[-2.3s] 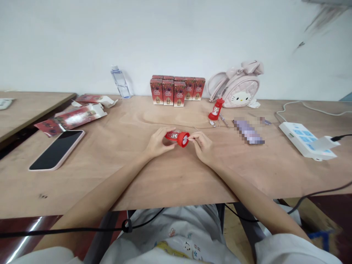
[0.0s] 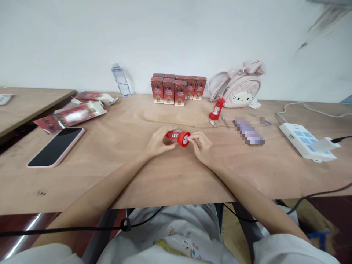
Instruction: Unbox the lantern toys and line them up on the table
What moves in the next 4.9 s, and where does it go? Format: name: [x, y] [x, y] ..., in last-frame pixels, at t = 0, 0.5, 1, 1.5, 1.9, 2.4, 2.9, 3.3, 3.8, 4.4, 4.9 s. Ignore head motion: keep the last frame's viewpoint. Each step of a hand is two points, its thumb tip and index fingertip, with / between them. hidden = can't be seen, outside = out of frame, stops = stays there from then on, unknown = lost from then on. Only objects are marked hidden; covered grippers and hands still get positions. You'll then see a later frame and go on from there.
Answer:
red toy lantern with round globe: [178, 136] [178, 137] [178, 137] [177, 137] [178, 138] [178, 138] [178, 138] [177, 136] [182, 138] [171, 128] [173, 130]
left hand: [176, 143]/[177, 129] [176, 143]/[177, 129] [176, 143]/[177, 129] [177, 143]/[178, 129] [177, 143]/[178, 129] [176, 143]/[178, 129] [176, 143]/[178, 130] [174, 141]/[181, 133] [188, 149]/[180, 132] [176, 139]/[163, 120] [178, 142]/[169, 123]
right hand: [192, 139]/[189, 140] [191, 140]/[188, 142] [191, 140]/[189, 142] [191, 141]/[188, 143] [189, 140]/[188, 143] [189, 140]/[188, 143] [189, 140]/[188, 142] [180, 150]/[184, 131] [180, 148]/[182, 139] [195, 137]/[192, 133] [192, 137]/[187, 138]

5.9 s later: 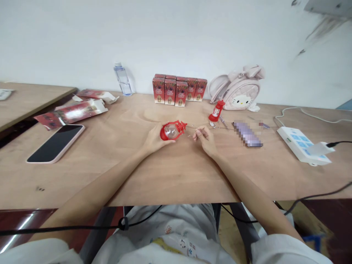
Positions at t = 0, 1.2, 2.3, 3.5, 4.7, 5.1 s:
red toy lantern with round globe: [172, 131] [174, 133] [175, 138] [175, 139] [177, 142] [176, 143]
left hand: [175, 142]/[169, 124] [176, 141]/[173, 127] [177, 147]/[175, 130] [174, 144]/[172, 132] [175, 148]/[173, 136] [173, 149]/[171, 137]
right hand: [196, 130]/[196, 132] [195, 130]/[194, 132] [191, 135]/[190, 138] [195, 143]/[190, 139] [194, 144]/[192, 140] [192, 147]/[187, 149]

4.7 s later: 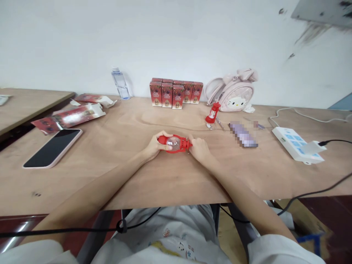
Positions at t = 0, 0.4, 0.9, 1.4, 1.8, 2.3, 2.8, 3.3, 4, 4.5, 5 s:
red toy lantern with round globe: [174, 144] [173, 145] [174, 145] [174, 145] [173, 139] [174, 140] [174, 140] [174, 140] [167, 134] [178, 144] [185, 139]
thin wire lantern handle: hidden hidden hidden hidden [189, 141] [191, 141] [191, 142] [194, 138] [168, 136] [179, 148] [184, 141]
left hand: [172, 150]/[170, 138] [170, 151]/[168, 139] [169, 149]/[167, 139] [173, 152]/[169, 140] [172, 145]/[166, 135] [174, 145]/[168, 136] [174, 144]/[168, 136] [177, 145]/[170, 135] [174, 140]/[162, 131] [182, 156]/[180, 141] [179, 153]/[177, 137]
right hand: [192, 145]/[189, 142] [190, 149]/[185, 150] [194, 148]/[191, 147] [192, 152]/[187, 155] [188, 140]/[185, 144] [190, 141]/[189, 146] [192, 140]/[187, 143] [195, 134]/[195, 132] [181, 152]/[168, 143] [175, 151]/[179, 133] [179, 143]/[185, 137]

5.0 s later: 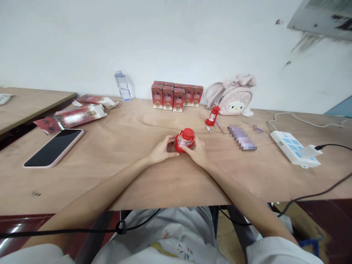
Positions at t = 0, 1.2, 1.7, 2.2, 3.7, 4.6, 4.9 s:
red cardboard lantern box: [75, 117] [75, 117] [75, 117] [78, 112] [158, 134] stops
left hand: [179, 155]/[177, 139] outside [149, 165]/[169, 159] [95, 122]/[90, 113] [165, 146]/[161, 131] [164, 143]/[158, 132] [162, 141]/[158, 132]
right hand: [180, 145]/[185, 139] [198, 138]/[202, 132] [195, 144]/[203, 134] [181, 157]/[182, 154] [171, 147]/[163, 146] [170, 149]/[160, 142] [169, 149]/[161, 139]

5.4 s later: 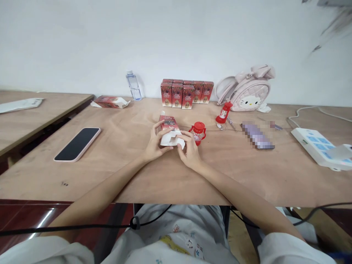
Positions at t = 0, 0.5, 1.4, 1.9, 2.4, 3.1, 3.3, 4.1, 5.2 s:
left hand: [175, 148]/[173, 129] [173, 145]/[174, 136] [170, 142]/[175, 140] [170, 144]/[176, 142] [170, 145]/[176, 142] [171, 144]/[177, 143] [171, 144]/[177, 140] [170, 144]/[175, 134] [171, 141]/[174, 132]
right hand: [180, 145]/[177, 136] [179, 145]/[180, 138] [174, 145]/[176, 144] [175, 146]/[179, 146] [178, 146]/[181, 147] [179, 144]/[182, 145] [179, 144]/[182, 144] [177, 143]/[180, 136] [175, 143]/[174, 135]

